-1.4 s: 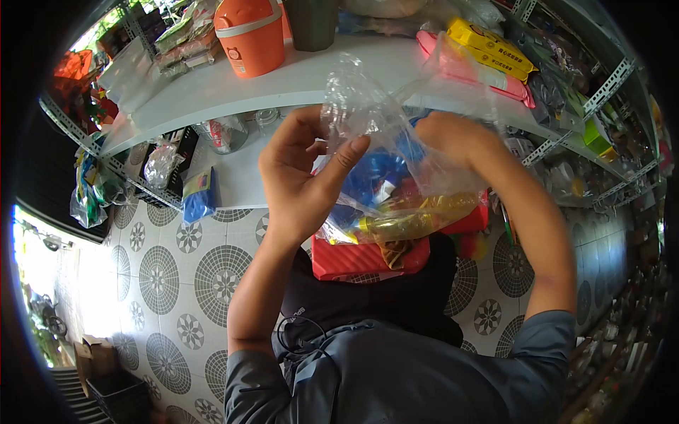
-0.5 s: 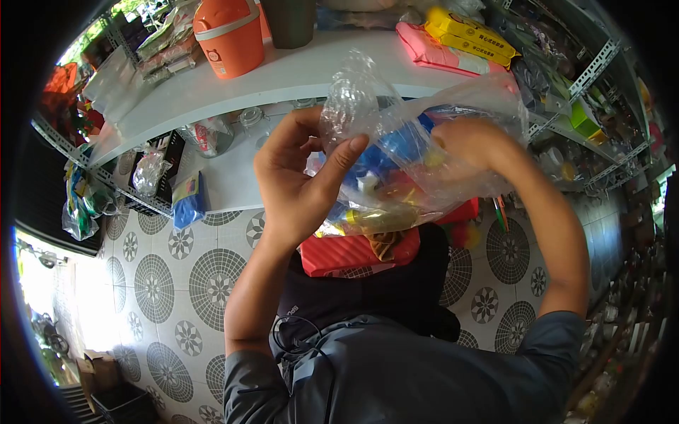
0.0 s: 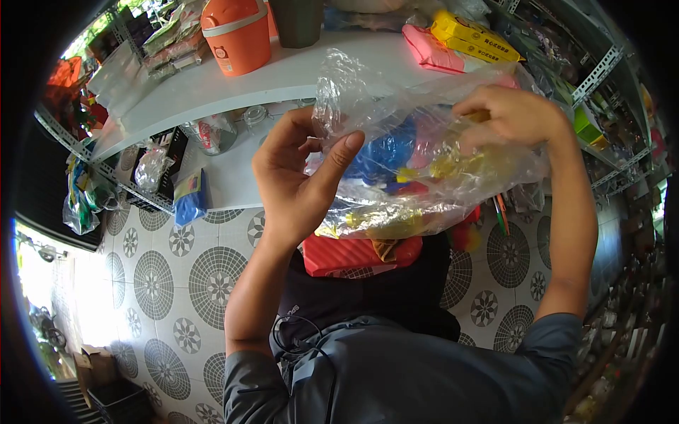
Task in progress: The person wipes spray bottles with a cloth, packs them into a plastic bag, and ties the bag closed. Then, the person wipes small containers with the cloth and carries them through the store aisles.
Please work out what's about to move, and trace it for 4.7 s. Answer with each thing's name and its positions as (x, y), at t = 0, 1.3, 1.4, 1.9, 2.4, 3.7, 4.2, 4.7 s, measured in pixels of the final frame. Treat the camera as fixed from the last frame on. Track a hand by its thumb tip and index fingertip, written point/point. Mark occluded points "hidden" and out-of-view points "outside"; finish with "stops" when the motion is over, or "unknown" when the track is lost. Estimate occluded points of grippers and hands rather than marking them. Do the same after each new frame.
clear plastic bag of spray bottles: (414, 164) (397, 161) (393, 167) (387, 170) (377, 174) (373, 178) (376, 179) (375, 163)
yellow spray bottle: (462, 165) (408, 181) (401, 190) (368, 203) (356, 202) (357, 197) (360, 204) (360, 187)
left hand: (358, 139)/(340, 121) (344, 138)/(328, 120) (342, 140)/(327, 122) (344, 138)/(328, 119) (334, 145)/(316, 129) (342, 153)/(326, 138) (340, 158)/(324, 142) (292, 122)/(278, 112)
right hand: (465, 148)/(459, 125) (430, 189)/(402, 144) (422, 198)/(399, 153) (385, 206)/(375, 182) (379, 213)/(376, 187) (398, 163)/(376, 145) (382, 202)/(363, 174) (500, 103)/(493, 70)

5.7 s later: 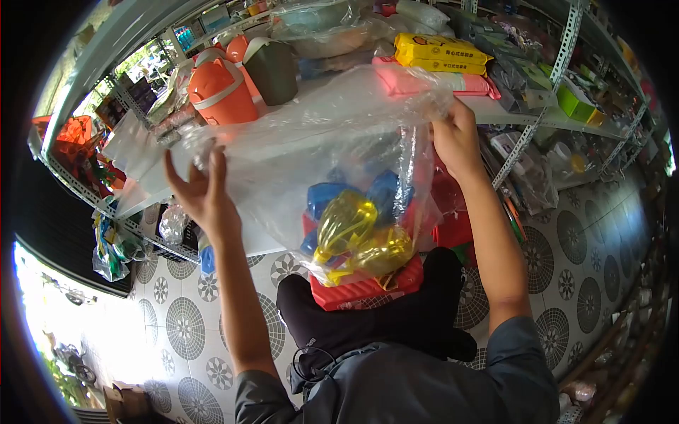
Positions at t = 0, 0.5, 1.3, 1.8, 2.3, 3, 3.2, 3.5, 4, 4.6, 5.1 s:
clear plastic bag of spray bottles: (345, 185) (353, 207) (357, 210) (357, 211) (351, 191) (354, 197) (357, 196) (358, 204) (359, 222) (363, 230) (360, 221)
yellow spray bottle: (344, 220) (345, 218) (350, 223) (347, 228) (345, 229) (345, 213) (349, 216) (354, 218) (355, 230) (361, 232) hidden
left hand: (221, 156)/(175, 148) (323, 196)/(321, 189) (320, 187)/(323, 190) (294, 177)/(294, 153) (222, 141)/(228, 124) (317, 175)/(323, 176) (320, 175)/(326, 179) (324, 177)/(334, 174) (344, 177)/(346, 177) (331, 170)/(335, 156) (307, 168)/(336, 153)
right hand: (426, 101)/(417, 94) (403, 224)/(394, 163) (367, 196)/(376, 185) (391, 157)/(399, 146) (459, 88)/(451, 82) (386, 172)/(383, 158) (390, 166)/(387, 158) (383, 170)/(381, 158) (358, 173)/(357, 173) (356, 174)/(359, 150) (400, 146)/(384, 134)

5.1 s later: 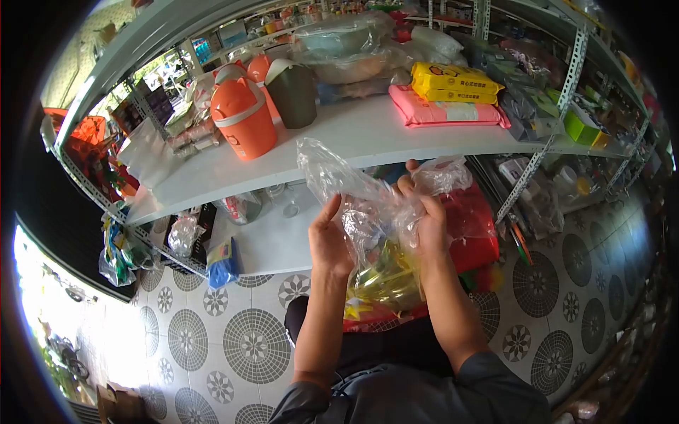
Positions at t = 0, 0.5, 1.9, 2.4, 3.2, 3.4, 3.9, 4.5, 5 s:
clear plastic bag of spray bottles: (380, 249) (385, 259) (377, 266) (375, 272) (378, 269) (378, 274) (370, 277) (375, 277) (377, 275)
left hand: (330, 196)/(358, 183) (350, 180)/(356, 178) (335, 199)/(366, 202) (361, 205)/(382, 211) (360, 207)/(376, 214) (348, 210)/(369, 216) (362, 232)/(360, 232) (363, 249)/(362, 231) (369, 252)/(359, 253)
right hand: (421, 178)/(404, 166) (389, 202)/(385, 194) (388, 208)/(385, 222) (365, 232)/(367, 227) (386, 204)/(386, 196) (396, 199)/(376, 196) (366, 251)/(365, 213) (360, 236)/(361, 201) (381, 241)/(377, 197)

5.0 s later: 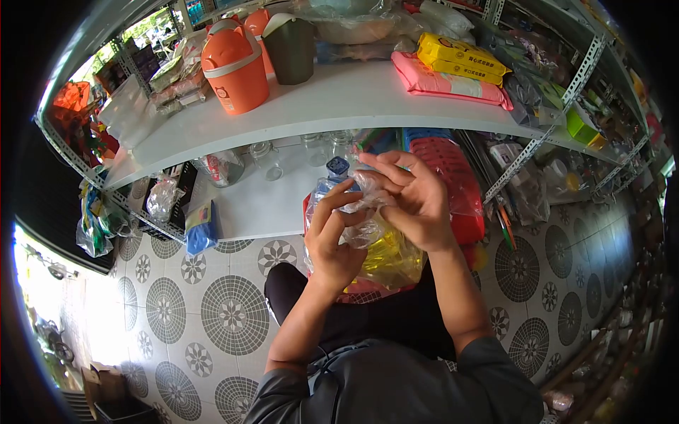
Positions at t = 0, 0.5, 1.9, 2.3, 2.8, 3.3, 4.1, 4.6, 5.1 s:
clear plastic bag of spray bottles: (377, 242) (374, 239) (375, 237) (363, 234) (373, 236) (378, 235) (384, 226) (377, 240) (383, 235)
left hand: (368, 215)/(358, 215) (368, 227)/(367, 223) (329, 228)/(339, 218) (354, 261)/(368, 247) (325, 221)/(334, 211) (385, 197)/(351, 131) (324, 182)/(341, 172) (292, 176)/(314, 194) (313, 221)/(321, 243)
right hand: (383, 204)/(383, 155) (370, 187)/(362, 188) (366, 137)/(367, 123) (357, 151)/(365, 136) (369, 138)/(372, 118) (381, 144)/(387, 117) (402, 139)/(407, 123) (340, 211)/(339, 199) (362, 215)/(365, 201)

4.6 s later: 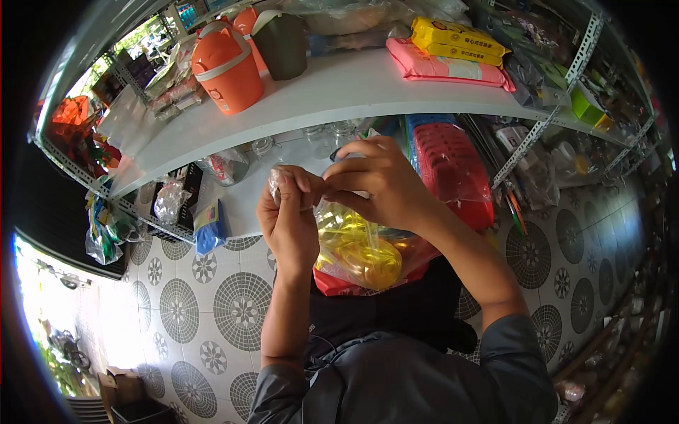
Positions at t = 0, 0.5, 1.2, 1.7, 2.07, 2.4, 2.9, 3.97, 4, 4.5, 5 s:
clear plastic bag of spray bottles: (373, 233) (379, 228) (374, 226) (380, 235) (385, 234) (392, 240) (388, 221) (376, 226) (375, 226) (376, 239) (377, 238)
left hand: (280, 173)/(304, 190) (301, 218)/(313, 240) (343, 290)/(369, 274) (381, 179)/(372, 174) (384, 199)/(378, 193) (388, 203)/(378, 197) (352, 212)/(344, 196) (337, 254)/(332, 261) (335, 251)/(330, 261) (358, 197)/(347, 169) (363, 180)/(366, 167)
right hand: (336, 205)/(333, 192) (359, 207)/(361, 192) (363, 164)/(356, 157) (375, 156)/(375, 148) (396, 151)/(400, 146) (399, 162)/(400, 158) (419, 124)/(416, 134) (380, 140)/(380, 150) (380, 141)/(378, 152) (359, 195)/(357, 190) (382, 184)/(373, 158)

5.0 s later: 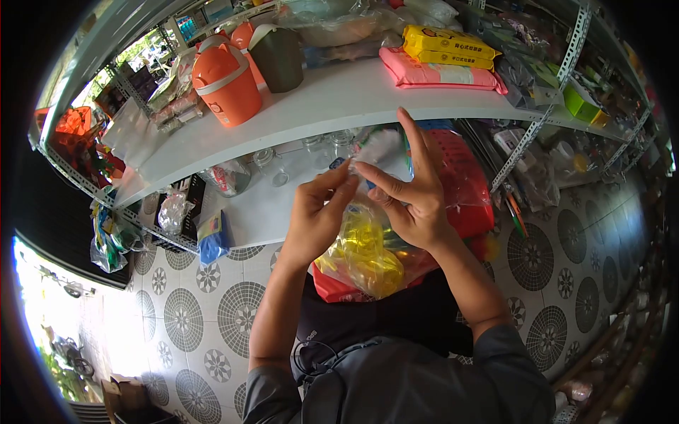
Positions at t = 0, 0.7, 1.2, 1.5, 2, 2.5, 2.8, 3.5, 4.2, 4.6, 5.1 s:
clear plastic bag of spray bottles: (369, 242) (384, 233) (388, 226) (380, 226) (378, 231) (374, 238) (366, 235) (355, 232) (374, 226) (378, 217) (508, 216)
left hand: (355, 187)/(358, 174) (371, 179)/(377, 185) (366, 172)/(364, 181) (357, 161)/(363, 169) (371, 193)/(369, 180) (357, 196)/(357, 198) (355, 221)/(354, 201) (336, 241)/(339, 235) (325, 263)/(306, 243) (321, 248)/(307, 230) (355, 247)/(336, 224)
right hand: (372, 189)/(361, 165) (383, 184)/(370, 155) (391, 158)/(395, 151) (382, 188)/(379, 175) (374, 189)/(374, 169) (373, 212)/(374, 195) (368, 201)/(365, 181) (362, 180)/(362, 182) (445, 222)/(428, 220) (446, 270)/(426, 228) (516, 272)/(504, 248)

